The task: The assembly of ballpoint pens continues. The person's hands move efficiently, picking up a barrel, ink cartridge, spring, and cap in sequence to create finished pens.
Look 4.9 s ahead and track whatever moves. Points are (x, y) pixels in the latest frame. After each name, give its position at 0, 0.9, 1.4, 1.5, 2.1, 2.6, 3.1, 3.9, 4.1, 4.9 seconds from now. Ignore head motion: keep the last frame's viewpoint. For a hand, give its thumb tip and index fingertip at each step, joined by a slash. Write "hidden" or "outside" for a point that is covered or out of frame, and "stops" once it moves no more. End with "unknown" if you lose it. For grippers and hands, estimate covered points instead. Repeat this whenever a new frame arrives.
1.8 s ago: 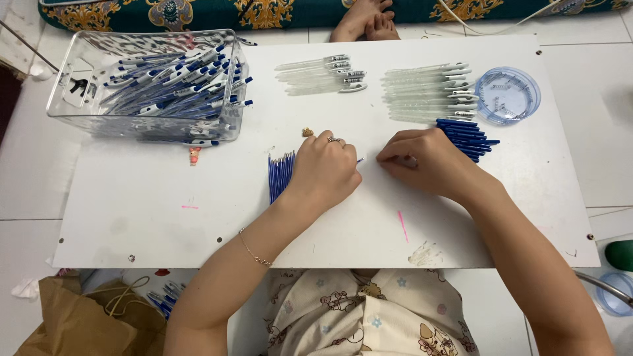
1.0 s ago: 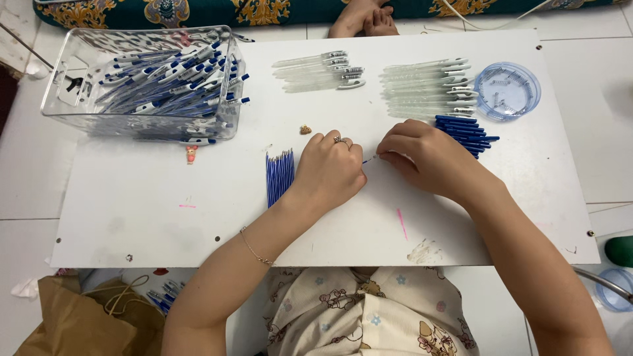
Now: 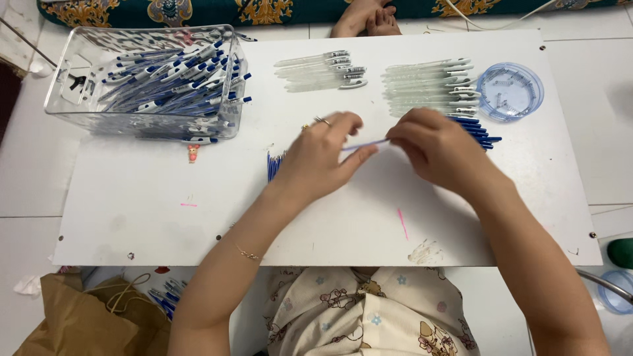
blue ink cartridge: (362, 145) (464, 73) (468, 81) (465, 84) (445, 96) (346, 28) (345, 91) hidden hidden hidden
clear pen barrel with white clip: (326, 87) (326, 87) (331, 99) (331, 109) (366, 116) (305, 68) (320, 99) (356, 127) (359, 130) (353, 132)
dark blue pen plunger cap: hidden hidden hidden hidden hidden hidden (458, 153) (438, 131) (424, 127) (415, 126)
small metal spring: (388, 147) (418, 115) (414, 110) (410, 109) hidden hidden hidden hidden hidden hidden
left hand: (373, 147)/(359, 125) (350, 144)/(342, 144) (340, 100)/(345, 89) (340, 108)/(348, 97) (378, 122)/(383, 114) (321, 58)/(317, 51) (337, 100)/(335, 91) (383, 130)/(386, 118) (384, 131)/(388, 116) (381, 129)/(375, 122)
right hand: (395, 139)/(392, 139) (432, 105)/(433, 95) (435, 101)/(433, 91) (432, 102)/(430, 92) (408, 112)/(411, 102) (453, 139)/(443, 135) (462, 155)/(452, 160) (428, 134)/(431, 128) (414, 127)/(415, 122) (417, 117)/(415, 123)

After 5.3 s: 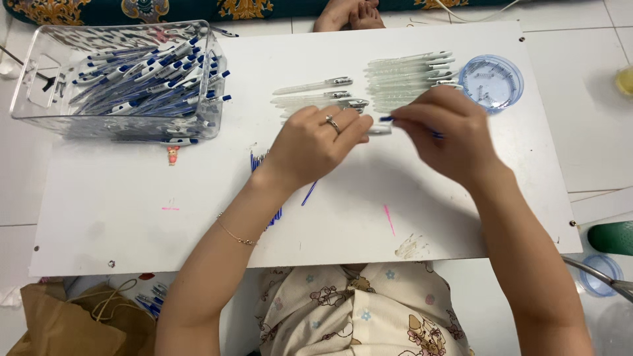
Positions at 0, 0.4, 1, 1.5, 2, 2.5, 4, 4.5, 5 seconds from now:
blue ink cartridge: (318, 179) (318, 179) (318, 179) (318, 179) (318, 179) (318, 179) (318, 179) (326, 172) (350, 138)
clear pen barrel with white clip: (344, 132) (339, 129) (340, 130) (347, 132) (347, 129) (307, 92) hidden hidden hidden
left hand: (372, 131)/(362, 122) (369, 128)/(363, 115) (368, 129)/(361, 117) (370, 130)/(366, 118) (367, 123)/(365, 116) (336, 82)/(315, 89) (236, 88)/(237, 81) (319, 173)/(315, 175) (354, 139)/(353, 132)
right hand: (398, 115)/(397, 116) (401, 114)/(401, 117) (394, 117)/(395, 121) (388, 129)/(385, 114) (394, 125)/(397, 125) (395, 119)/(405, 103) (377, 138)/(375, 135) (486, 93)/(489, 78) (495, 74)/(495, 73)

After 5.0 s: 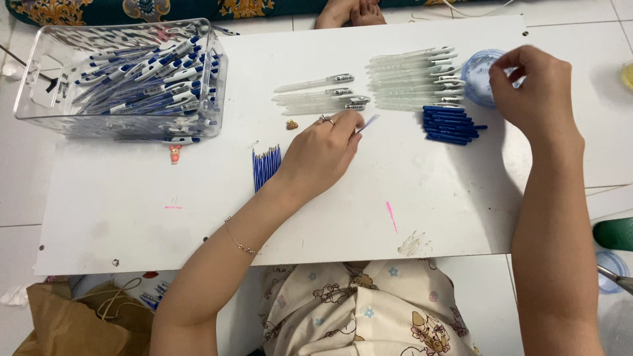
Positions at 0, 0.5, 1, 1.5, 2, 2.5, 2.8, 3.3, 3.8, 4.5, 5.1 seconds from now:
blue ink cartridge: (351, 135) (358, 127) (347, 137) (412, 68) (410, 81) (445, 73) (427, 83) (347, 36) (400, 45) (446, 99) hidden
clear pen barrel with white clip: hidden (325, 111) (325, 111) (325, 109) (324, 123) (349, 119) (355, 123) (349, 110) (351, 125) (358, 155) (345, 134)
dark blue pen plunger cap: hidden hidden hidden hidden hidden hidden hidden (447, 140) (442, 141) (456, 120) (433, 92)
small metal spring: hidden (387, 117) (371, 132) (378, 122) (384, 113) hidden hidden hidden hidden hidden hidden
left hand: (355, 137)/(354, 130) (351, 130)/(358, 123) (365, 133)/(364, 128) (323, 107)/(332, 103) (332, 124)/(333, 122) (353, 119)/(353, 121) (355, 122)/(360, 125) (354, 117)/(366, 108) (357, 121)/(372, 93) (366, 145)/(392, 118) (367, 132)/(368, 115)
right hand: (497, 70)/(498, 68) (398, 111)/(388, 115) (377, 130)/(373, 127) (421, 87)/(417, 85) (391, 102)/(391, 97) (413, 90)/(413, 88) (393, 105)/(394, 93) (448, 143)/(440, 133) (440, 138)/(437, 137) (409, 117)/(405, 114) (436, 94)/(416, 88)

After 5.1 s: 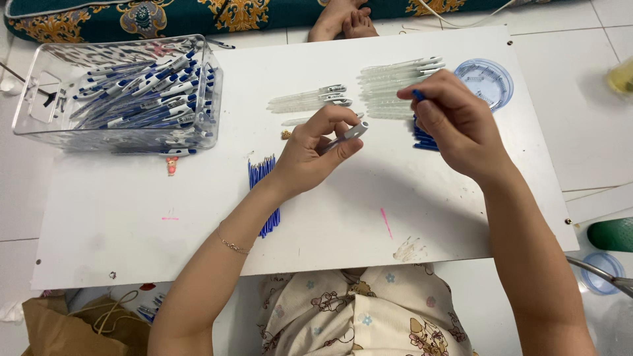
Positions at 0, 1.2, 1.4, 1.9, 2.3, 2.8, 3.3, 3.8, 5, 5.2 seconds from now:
clear pen barrel with white clip: (338, 141) (336, 147) (335, 145) (335, 147) (337, 145) (152, 84) hidden hidden hidden hidden
dark blue pen plunger cap: (421, 100) (378, 138) (375, 140) (378, 140) (378, 140) (191, 56) hidden hidden hidden hidden
left hand: (359, 139)/(360, 123) (364, 150)/(349, 138) (364, 147)/(355, 136) (363, 152)/(361, 127) (364, 151)/(368, 124) (169, 75)/(172, 60) (286, 139)/(274, 151) (276, 165)/(276, 163) (315, 127)/(308, 139) (326, 135)/(323, 144)
right hand: (424, 102)/(404, 96) (390, 128)/(383, 133) (379, 139)/(376, 134) (380, 135)/(380, 136) (380, 135)/(379, 139) (367, 146)/(367, 138) (389, 123)/(384, 123) (439, 117)/(431, 116) (483, 89)/(478, 88) (489, 90)/(477, 83)

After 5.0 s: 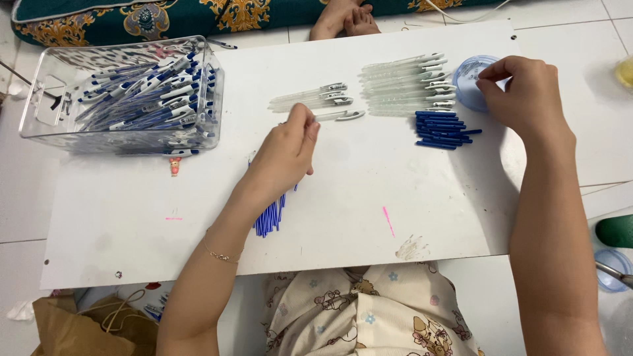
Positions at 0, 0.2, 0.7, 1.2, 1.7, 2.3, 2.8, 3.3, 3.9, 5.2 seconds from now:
blue ink cartridge: (303, 148) (313, 142) (325, 141) (335, 149) (332, 145) (335, 144) (343, 147) (346, 148) (303, 129) (327, 138)
clear pen barrel with white clip: (324, 118) (324, 118) (324, 118) (324, 118) (324, 118) (324, 118) (324, 118) (324, 118) (324, 118) (404, 109)
small metal spring: hidden hidden (433, 77) (362, 133) (360, 130) (363, 128) (388, 109) (366, 131) (323, 117) (350, 122)
left hand: (315, 125)/(308, 137) (326, 133)/(323, 141) (347, 142)/(345, 144) (359, 142)/(354, 153) (354, 140)/(353, 147) (355, 137)/(353, 146) (352, 142)/(366, 144) (353, 146)/(369, 156) (317, 127)/(319, 117) (338, 130)/(342, 137)
right hand: (486, 84)/(481, 83) (492, 85)/(480, 77) (438, 81)/(436, 80) (362, 134)/(353, 135) (358, 133)/(345, 129) (378, 120)/(367, 97) (383, 114)/(375, 112) (375, 122)/(368, 120) (386, 111)/(372, 106) (401, 98)/(383, 95)

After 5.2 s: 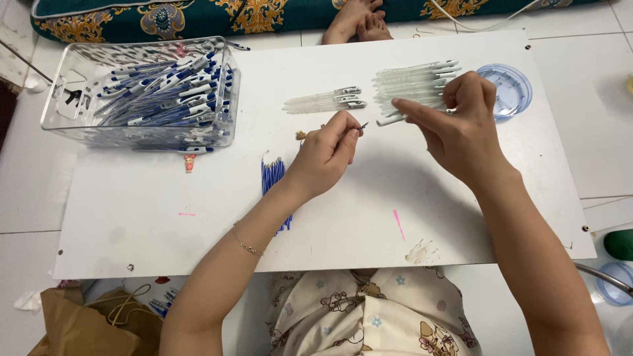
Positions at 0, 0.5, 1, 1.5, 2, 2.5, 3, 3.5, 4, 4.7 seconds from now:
blue ink cartridge: (340, 140) (357, 164) hidden hidden hidden hidden hidden hidden hidden hidden
clear pen barrel with white clip: (418, 115) (387, 140) (381, 146) (334, 148) (343, 145) (352, 156) (332, 137) (322, 124) (325, 130) (338, 142)
dark blue pen plunger cap: hidden hidden hidden (445, 148) (438, 155) (389, 169) (379, 147) (393, 123) (390, 141) (390, 147)
left hand: (352, 133)/(355, 140) (362, 163)/(369, 138) (362, 140)/(376, 126) (340, 118)/(356, 138) (343, 131)/(364, 133) (382, 168)/(381, 160) (363, 132)/(363, 137) (349, 119)/(359, 105) (340, 116)/(365, 115) (370, 141)/(365, 124)
right hand: (414, 104)/(397, 100) (387, 133)/(370, 139) (389, 154)/(374, 127) (455, 153)/(450, 154) (435, 158)/(429, 158) (382, 172)/(379, 167) (390, 149)/(392, 168) (409, 130)/(417, 121) (400, 146)/(406, 137) (386, 151)/(391, 138)

